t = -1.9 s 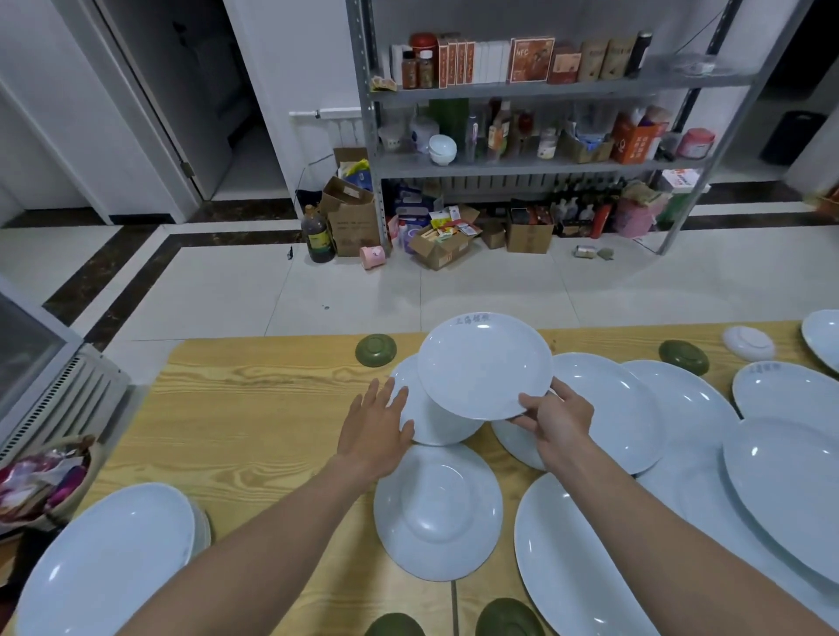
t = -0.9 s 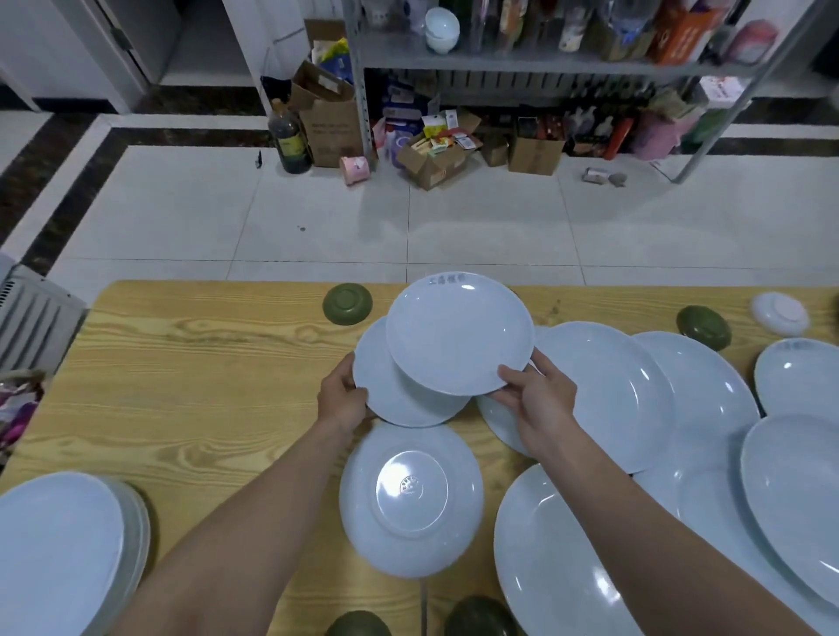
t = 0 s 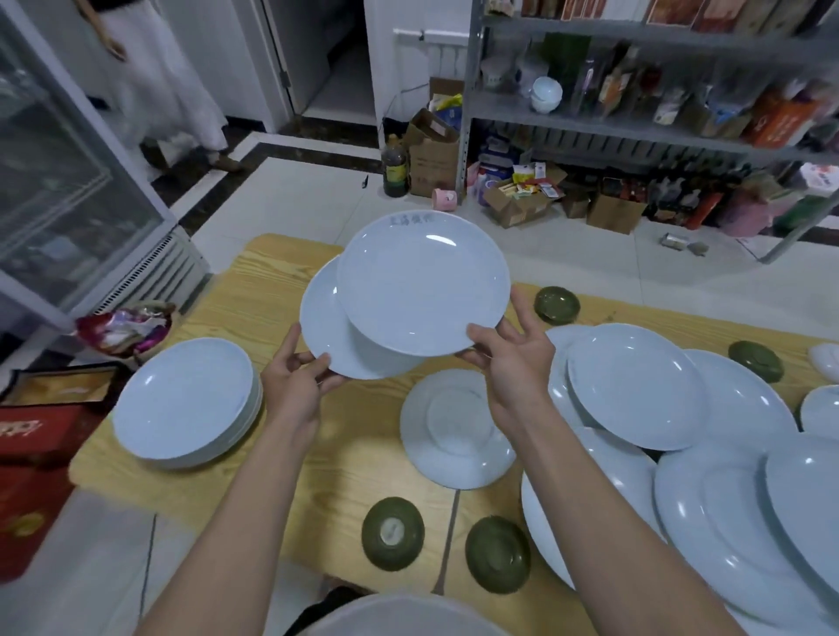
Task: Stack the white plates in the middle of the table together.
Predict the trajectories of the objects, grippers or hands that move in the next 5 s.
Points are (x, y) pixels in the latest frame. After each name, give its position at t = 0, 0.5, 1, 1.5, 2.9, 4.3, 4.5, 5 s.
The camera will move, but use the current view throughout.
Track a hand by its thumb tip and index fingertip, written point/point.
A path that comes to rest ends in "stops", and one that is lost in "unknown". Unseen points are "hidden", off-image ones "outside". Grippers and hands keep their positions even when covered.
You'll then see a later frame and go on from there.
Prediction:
white plate with blue lettering: (423, 282) (265, 319) (203, 355) (191, 385) (190, 394) (172, 394) stops
white round plate: (338, 334) (158, 378) (111, 414) (102, 433) hidden hidden hidden hidden
left hand: (329, 356)/(298, 326) (146, 413)/(122, 385) (106, 430)/(89, 407) (107, 433)/(101, 419) (102, 439)/(124, 427) (441, 411)/(403, 403) (438, 417)/(400, 416) (431, 418)/(399, 412)
right hand: (464, 330)/(508, 290) (271, 368)/(327, 326) (194, 394)/(257, 354) (186, 415)/(237, 375) (212, 416)/(246, 387) (481, 403)/(520, 386) (480, 415)/(508, 409) (473, 407)/(511, 398)

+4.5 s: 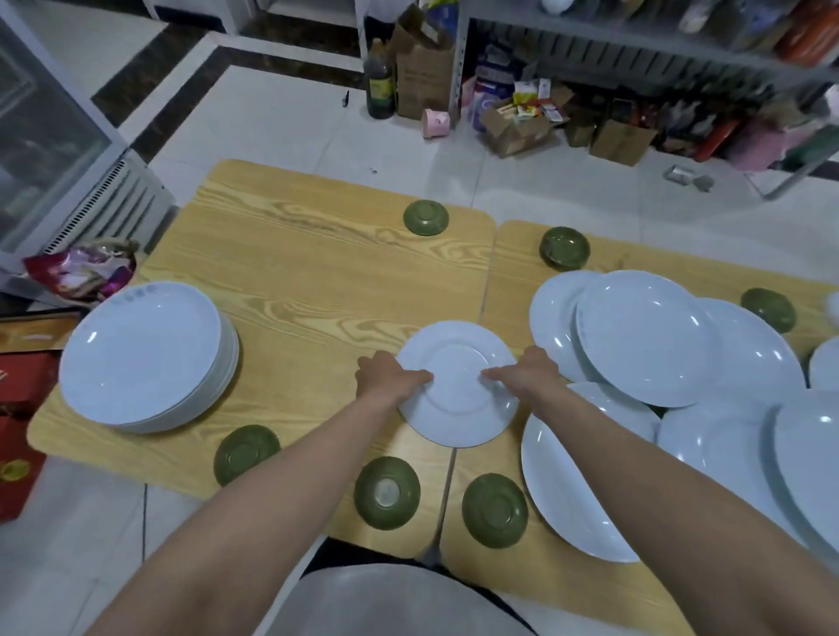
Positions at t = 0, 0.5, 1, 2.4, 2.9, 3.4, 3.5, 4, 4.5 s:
white round plate: (458, 383) (454, 378) (465, 320) (343, 290) (218, 328) (211, 336) (210, 337) (199, 339) (162, 339)
left hand: (437, 374)/(396, 371) (430, 374)/(394, 367) (435, 339)/(409, 315) (227, 346)/(237, 272) (76, 350)/(99, 290) (91, 346)/(88, 294) (92, 346)/(90, 296) (123, 354)/(127, 307) (228, 356)/(233, 304)
right hand: (484, 373)/(513, 365) (475, 363)/(514, 352) (495, 324)/(513, 320) (354, 347)/(376, 318) (195, 374)/(238, 344) (197, 370)/(226, 347) (198, 372)/(228, 349) (186, 368)/(222, 347) (277, 383)/(300, 323)

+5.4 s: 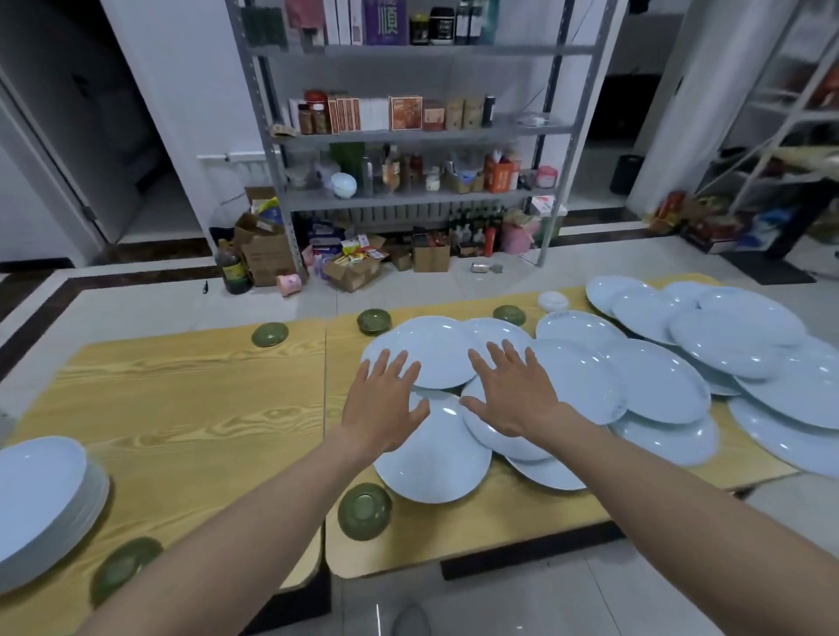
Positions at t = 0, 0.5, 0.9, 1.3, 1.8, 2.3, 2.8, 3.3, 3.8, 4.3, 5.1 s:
large white plate with lettering: (433, 350) (433, 350) (430, 356) (429, 359) (424, 349) (442, 351) (445, 355) (420, 349) (330, 362) (256, 402) (218, 439)
large white plate with lettering: (579, 383) (579, 383) (579, 383) (579, 383) (579, 383) (558, 387) (561, 387) (549, 365) (464, 353) (375, 365) (277, 404)
left hand: (427, 394)/(416, 354) (439, 370)/(426, 345) (422, 372)/(395, 370) (426, 379)/(400, 370) (426, 373)/(393, 358) (449, 375)/(413, 359) (460, 380)/(418, 369) (438, 379)/(395, 369) (329, 399)/(288, 392) (228, 440)/(196, 432) (201, 457)/(191, 447)
right hand: (461, 392)/(472, 342) (474, 358)/(482, 323) (483, 356)/(486, 327) (493, 355)/(495, 328) (518, 344)/(522, 321) (599, 375)/(614, 360) (612, 412)/(613, 401) (598, 388)/(600, 377) (497, 375)/(508, 365) (395, 393)/(407, 380) (303, 419)/(320, 407)

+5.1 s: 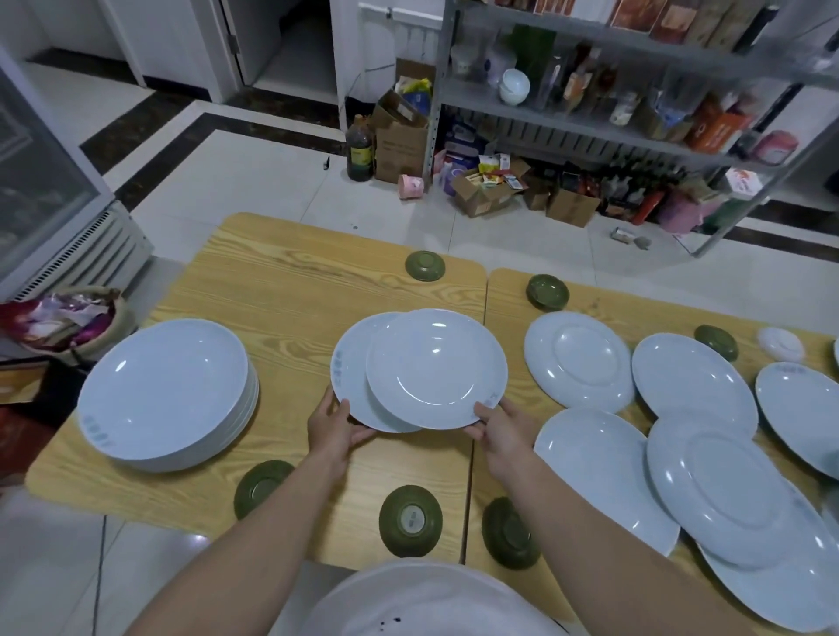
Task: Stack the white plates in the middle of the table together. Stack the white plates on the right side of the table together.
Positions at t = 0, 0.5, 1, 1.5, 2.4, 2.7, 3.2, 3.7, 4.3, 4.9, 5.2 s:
large white plate with lettering: (437, 368) (413, 372) (397, 368) (395, 367) (421, 394) (421, 394) hidden hidden hidden hidden hidden
left hand: (350, 401)/(337, 381) (345, 404)/(337, 382) (342, 402)/(335, 382) (346, 411)/(334, 384) (703, 504)/(683, 440) outside outside outside outside outside outside
right hand: (472, 405)/(485, 392) (457, 401)/(462, 391) (440, 406)/(449, 398) (433, 414)/(447, 405) (755, 524)/(762, 463) outside outside outside outside outside outside

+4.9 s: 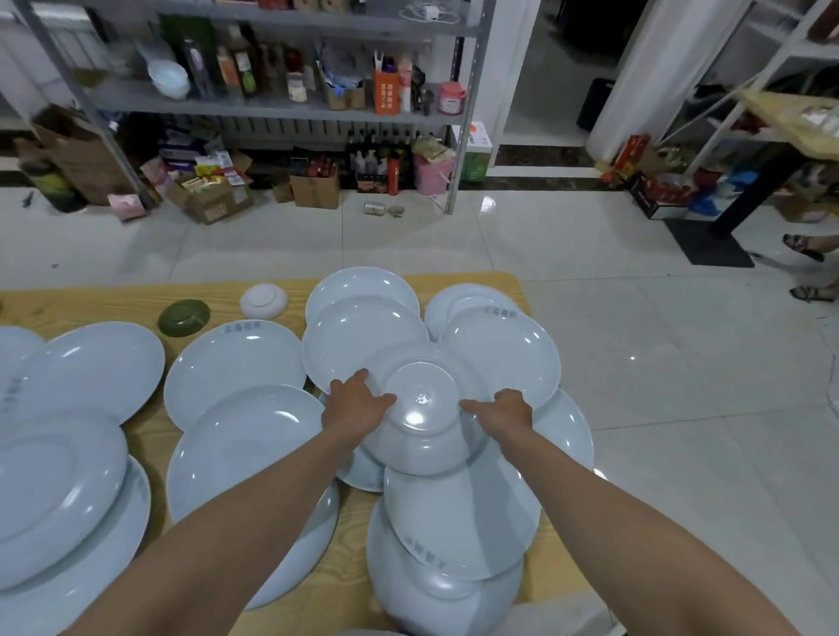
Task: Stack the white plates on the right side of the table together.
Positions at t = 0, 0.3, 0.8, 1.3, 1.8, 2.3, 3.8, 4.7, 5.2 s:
large white plate with lettering: (422, 405) (420, 406) (419, 406) (439, 355) (484, 318) (487, 331) (478, 336) (476, 341) (483, 339)
left hand: (396, 392)/(363, 369) (389, 396)/(363, 372) (392, 395)/(359, 367) (411, 361)/(375, 348) (431, 299)/(418, 278) (424, 337)/(409, 300) (382, 386)/(357, 365) (375, 393)/(335, 377) (378, 392)/(323, 363)
right hand: (461, 402)/(487, 403) (457, 404)/(488, 399) (453, 404)/(489, 396) (484, 365)/(529, 341) (577, 315)/(550, 339) (531, 384)/(541, 351) (500, 390)/(532, 356) (499, 386)/(527, 357) (507, 387)/(534, 356)

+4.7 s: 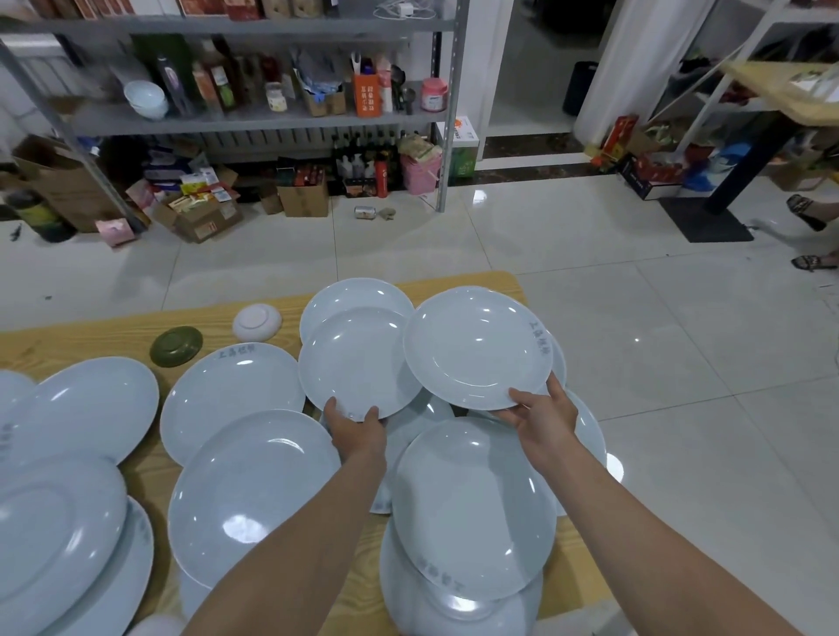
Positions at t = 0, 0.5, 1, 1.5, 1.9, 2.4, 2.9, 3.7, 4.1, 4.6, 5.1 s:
large white plate with lettering: (477, 348) (485, 346) (488, 340) (379, 364) (135, 472) outside outside outside outside outside outside
white plate with blue lettering: (359, 362) (370, 365) (351, 370) (221, 434) outside outside outside outside outside outside outside
left hand: (377, 409)/(335, 396) (380, 409)/(321, 383) (355, 419)/(281, 395) (263, 474)/(172, 440) outside outside outside outside outside outside outside
right hand: (505, 395)/(531, 361) (513, 396)/(539, 360) (525, 403)/(552, 355) (435, 434)/(464, 365) (223, 563)/(295, 444) outside outside outside outside outside outside

